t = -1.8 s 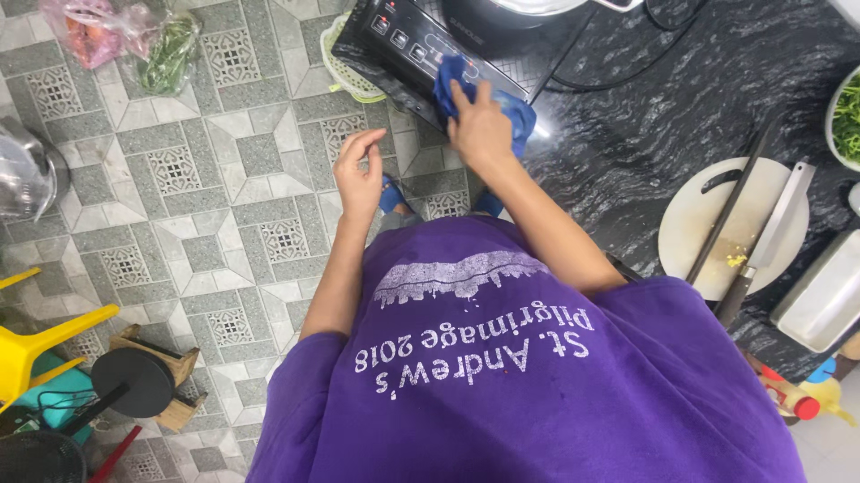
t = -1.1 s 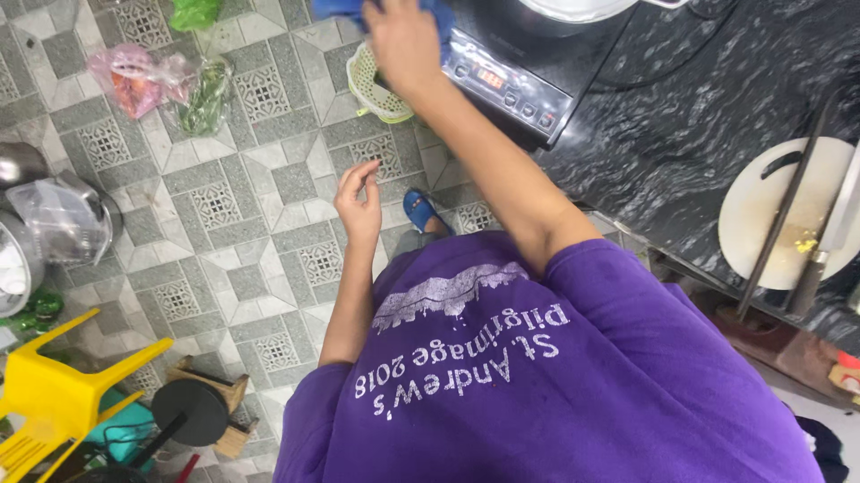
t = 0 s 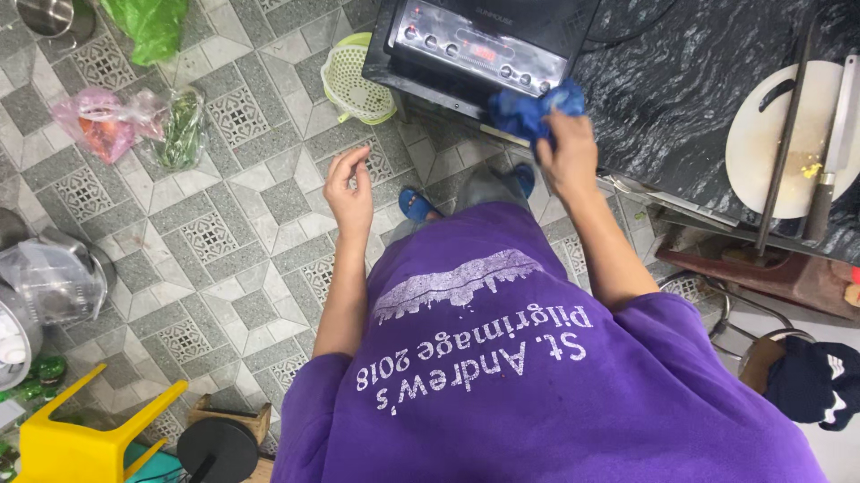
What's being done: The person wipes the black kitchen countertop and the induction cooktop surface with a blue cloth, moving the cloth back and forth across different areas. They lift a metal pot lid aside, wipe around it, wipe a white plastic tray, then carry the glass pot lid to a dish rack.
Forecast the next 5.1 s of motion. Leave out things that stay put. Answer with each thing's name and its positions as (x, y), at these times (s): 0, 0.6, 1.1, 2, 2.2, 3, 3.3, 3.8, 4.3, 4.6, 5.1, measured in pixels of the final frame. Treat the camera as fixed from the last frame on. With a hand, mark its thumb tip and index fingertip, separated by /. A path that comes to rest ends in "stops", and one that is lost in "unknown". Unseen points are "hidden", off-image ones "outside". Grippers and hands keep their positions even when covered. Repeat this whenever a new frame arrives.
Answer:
blue cloth: (535, 110) (397, 38) (502, 75) (551, 73) (580, 77) (514, 75) (489, 66) (557, 102) (565, 120) (580, 159) (589, 155)
left hand: (362, 163)/(365, 149) (373, 150)/(380, 136) (381, 155)/(388, 140) (389, 168)/(397, 155) (399, 170)/(409, 158) (403, 164)/(413, 151) (439, 154)/(451, 134) (452, 170)/(467, 153) (476, 175)/(494, 162) (481, 176)/(498, 164) (475, 169)/(492, 154)
right hand: (539, 140)/(541, 118) (411, 71)/(407, 12) (513, 96)/(515, 62) (569, 91)/(569, 62) (547, 98)/(556, 63) (502, 112)/(494, 83) (456, 112)/(450, 75) (530, 139)/(537, 106) (550, 150)/(574, 102) (561, 183)/(588, 150) (594, 185)/(605, 165)

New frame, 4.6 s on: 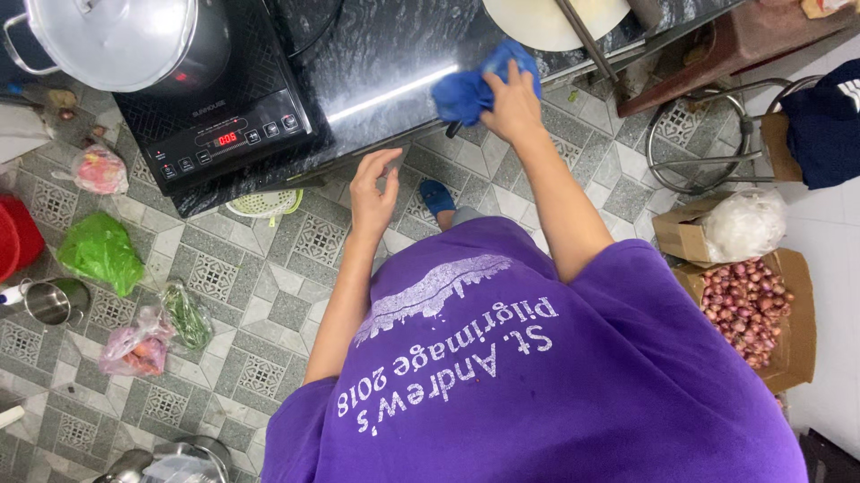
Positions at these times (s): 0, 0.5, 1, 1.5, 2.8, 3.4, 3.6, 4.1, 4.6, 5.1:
blue cloth: (484, 85) (480, 77) (440, 75) (397, 109) (277, 156) (338, 110) (313, 139) (268, 131) (311, 126) (305, 62)
left hand: (394, 170)/(398, 150) (385, 168)/(386, 147) (352, 194)/(346, 174) (344, 218)/(333, 200) (328, 224)/(319, 208) (312, 224)/(301, 209) (300, 226)/(289, 211) (263, 171)/(242, 153) (292, 150)/(295, 131) (268, 101)/(281, 84)
right hand: (485, 117)/(483, 72) (506, 97)/(501, 72) (436, 120)/(421, 79) (385, 150)/(377, 109) (280, 177)/(257, 144) (341, 142)/(322, 103) (316, 173)/(295, 138) (271, 172)/(256, 145) (309, 179)/(305, 145) (290, 99)/(295, 84)

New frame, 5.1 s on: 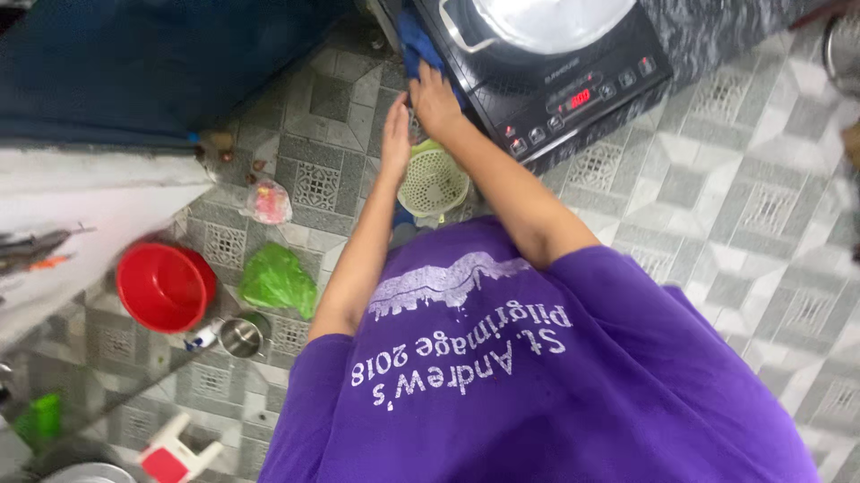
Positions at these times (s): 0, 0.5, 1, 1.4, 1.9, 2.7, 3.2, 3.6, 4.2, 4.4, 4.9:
blue cloth: (423, 51) (432, 58) (424, 58) (379, 10) (367, 8) (423, 110) (381, 101) (363, 28) (411, 88) (435, 115) (411, 116)
left hand: (406, 95)/(409, 78) (462, 99)/(453, 56) (456, 92)/(441, 58) (407, 39)/(396, 6) (388, 22)/outside (445, 144)/(443, 109) (377, 112)/(371, 91) (379, 32)/outside (418, 131)/(429, 100) (443, 163)/(450, 135) (397, 125)/(397, 108)
right hand: (412, 92)/(414, 77) (441, 122)/(446, 95) (447, 156)/(441, 129) (426, 164)/(413, 129) (405, 189)/(391, 163) (417, 179)/(407, 157) (422, 178)/(410, 161) (427, 177)/(414, 160) (429, 175)/(417, 160) (426, 178)/(416, 162) (429, 181)/(416, 169)

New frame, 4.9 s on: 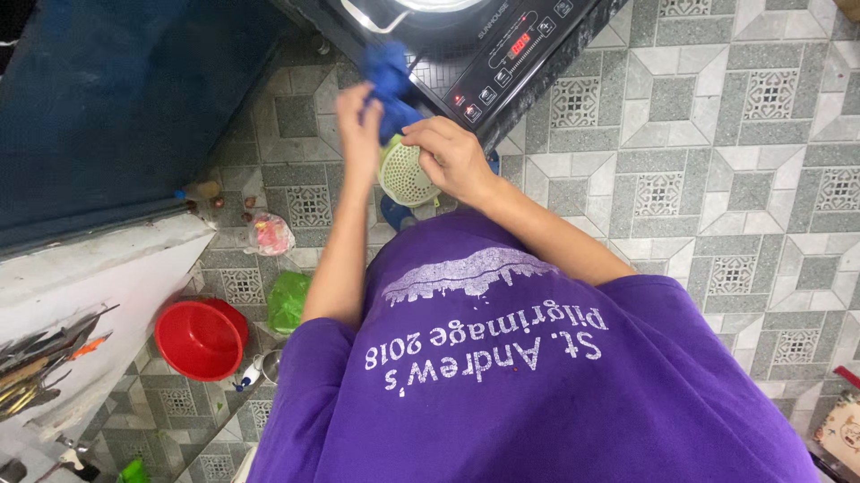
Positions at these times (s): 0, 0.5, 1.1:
blue cloth: (388, 89) (335, 18) (421, 83)
left hand: (377, 103)/(372, 85) (364, 31)/outside (452, 107)/(435, 71)
right hand: (425, 149)/(409, 139) (454, 127)/(441, 118) (521, 77)/(508, 67)

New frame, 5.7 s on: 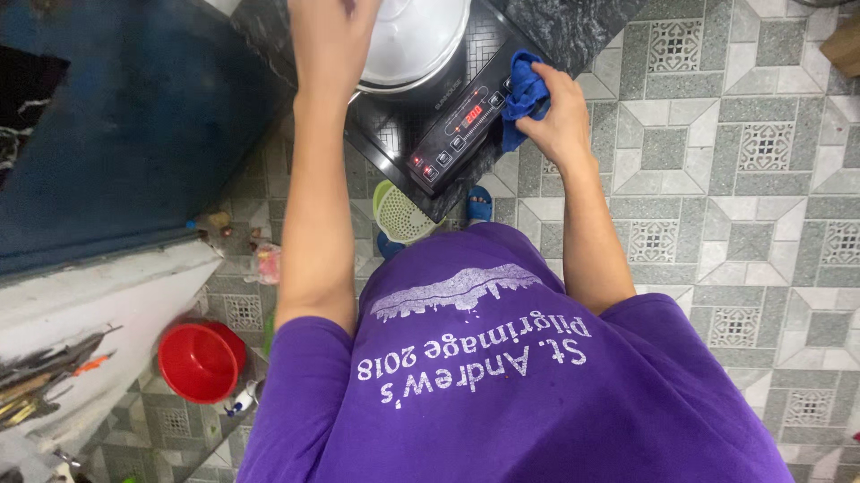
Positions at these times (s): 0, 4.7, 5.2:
blue cloth: (523, 97) outside (403, 136)
metal pot lid: (403, 27) (397, 77) (397, 77)
left hand: outside (405, 174)/(385, 136) (401, 160)/(388, 137)
right hand: (521, 116)/(536, 62) outside (418, 175)/(404, 122)

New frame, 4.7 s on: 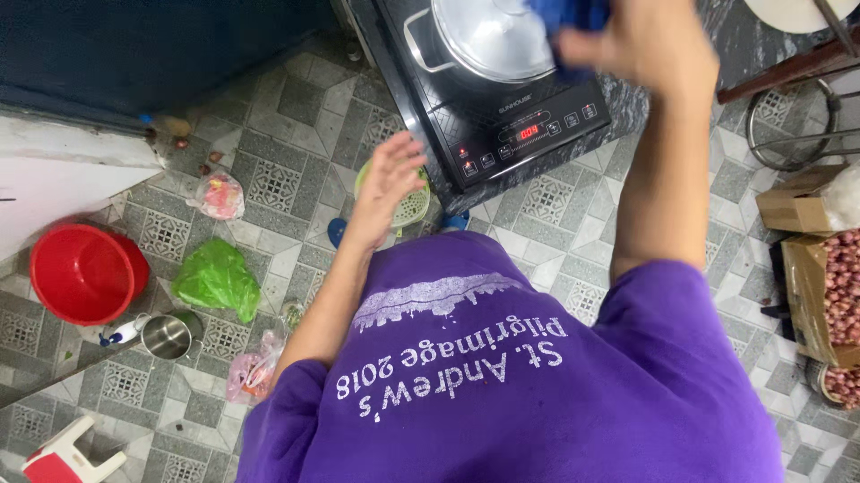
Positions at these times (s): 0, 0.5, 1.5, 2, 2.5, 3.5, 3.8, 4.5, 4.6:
blue cloth: (571, 27) (421, 139) (380, 78) (424, 167) (457, 232) (512, 171) (530, 152) (545, 188) (542, 180)
left hand: (416, 174)/(408, 132) (408, 158)/(401, 132) (341, 172)/(319, 143) (359, 175)/(344, 142) (377, 169)/(367, 136) (409, 203)/(418, 181) stops
right hand: (571, 51)/(566, 13) (419, 179)/(428, 127) (353, 73)/(348, 50) (409, 174)/(409, 148) (455, 256)/(455, 227) unknown

